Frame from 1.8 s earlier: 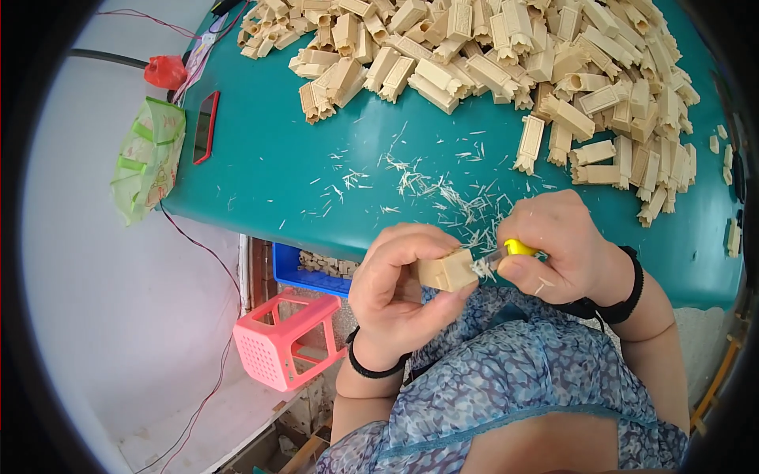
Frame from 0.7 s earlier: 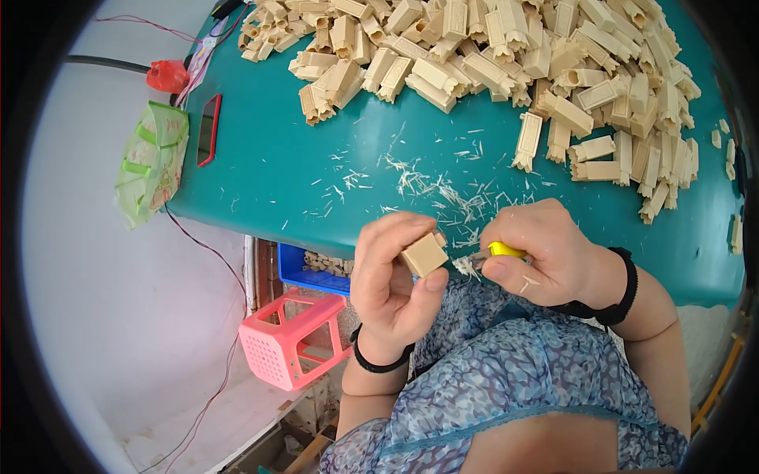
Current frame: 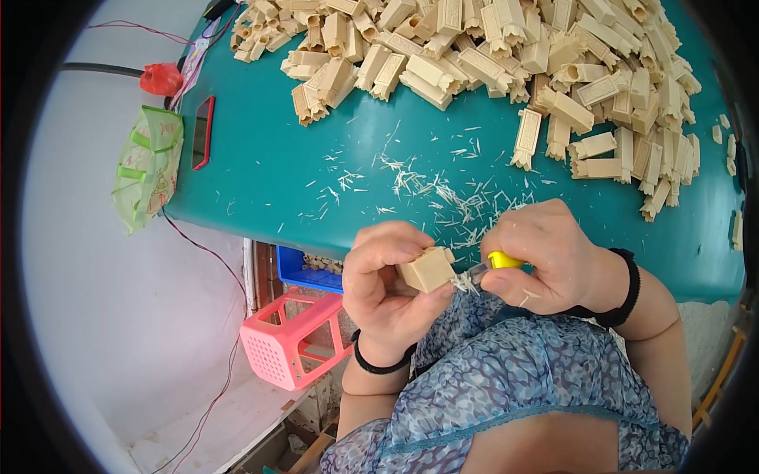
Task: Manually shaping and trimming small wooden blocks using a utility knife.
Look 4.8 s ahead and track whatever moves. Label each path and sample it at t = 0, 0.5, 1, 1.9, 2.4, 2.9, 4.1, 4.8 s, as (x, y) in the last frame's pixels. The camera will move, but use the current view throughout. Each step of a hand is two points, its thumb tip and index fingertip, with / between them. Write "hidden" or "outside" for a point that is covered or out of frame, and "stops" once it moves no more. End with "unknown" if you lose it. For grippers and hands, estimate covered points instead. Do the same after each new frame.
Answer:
yellow utility knife: (498, 260) (500, 250) (503, 190) (502, 181) (507, 185) (502, 237) (503, 203) (500, 249)
tan carved block: (336, 78) (336, 78) (336, 78) (336, 78) (345, 85) (421, 241) (492, 303) (421, 259)
left hand: (459, 284)/(406, 250) (466, 290)/(424, 253) (447, 304)/(413, 248) (290, 215)/(280, 208) (352, 95)/(337, 76) (450, 254)/(406, 208) (486, 293)/(474, 270) (455, 265)/(417, 237)
right hand: (479, 290)/(500, 263) (482, 276)/(505, 249) (498, 199)/(508, 207) (506, 188)/(509, 205) (504, 192)/(508, 201) (487, 257)/(496, 246) (486, 226)/(508, 221) (483, 273)/(500, 253)

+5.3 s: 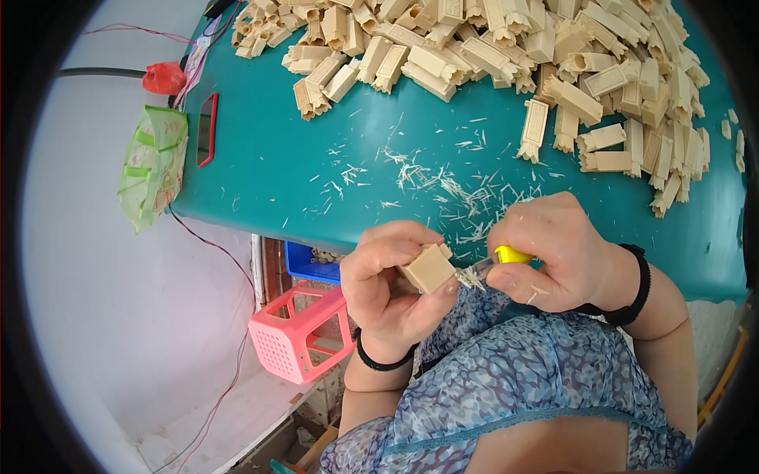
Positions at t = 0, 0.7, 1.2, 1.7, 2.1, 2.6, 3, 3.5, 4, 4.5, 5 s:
yellow utility knife: (505, 254) (506, 253) (509, 199) (524, 223) (536, 224) (533, 229) (515, 249) (513, 251) (513, 236) (521, 211) (527, 192)
tan carved block: (427, 268) (435, 268) (459, 294) (431, 224) (481, 253) (464, 244) (474, 207) (463, 202) (457, 204) hidden hidden
left hand: (463, 280)/(405, 251) (467, 284)/(414, 246) (479, 302)/(445, 261) (413, 250)/(386, 214) (471, 281)/(436, 200) (466, 260)/(426, 202) (461, 259)/(438, 243) (461, 258)/(455, 247) (458, 255)/(446, 251) (295, 232)/(286, 222) (330, 70)/(322, 57)
right hand: (487, 284)/(508, 258) (485, 283)/(512, 256) (489, 226)/(514, 210) (484, 252)/(499, 226) (494, 252)/(509, 231) (503, 260)/(511, 233) (493, 278)/(509, 255) (491, 280)/(511, 259) (487, 260)/(514, 244) (505, 230)/(513, 222) (515, 206)/(519, 207)

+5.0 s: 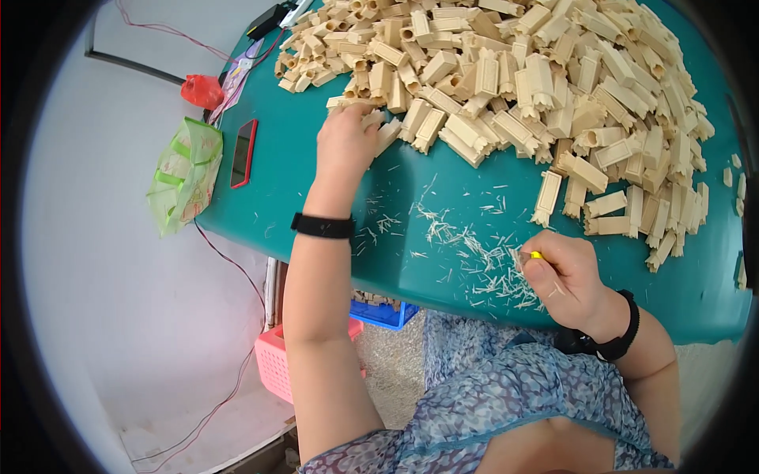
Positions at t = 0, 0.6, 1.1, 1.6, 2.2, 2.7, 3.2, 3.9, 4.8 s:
yellow utility knife: (535, 255) (535, 284) (539, 283) (549, 291) (521, 304) (520, 300) (521, 298) (543, 284) (516, 300)
cream carved block: (371, 120) (484, 308) (490, 295) (490, 288) (491, 265) (481, 263) (479, 266) (486, 291) (454, 309)
left hand: (373, 123)/(366, 109) (475, 316)/(459, 253) (480, 316)/(459, 277) (464, 313)/(450, 285) (484, 309)/(475, 300) (479, 307)/(474, 299) (473, 307)/(466, 306) (496, 307)/(487, 266) (475, 312)/(434, 295)
right hand: (524, 267)/(528, 266) (505, 306)/(519, 285) (501, 307)/(513, 276) (503, 305)/(517, 270) (501, 323)/(516, 305) (496, 321)/(516, 300) (501, 318)/(516, 297) (508, 306)/(511, 267) (496, 317)/(515, 304)

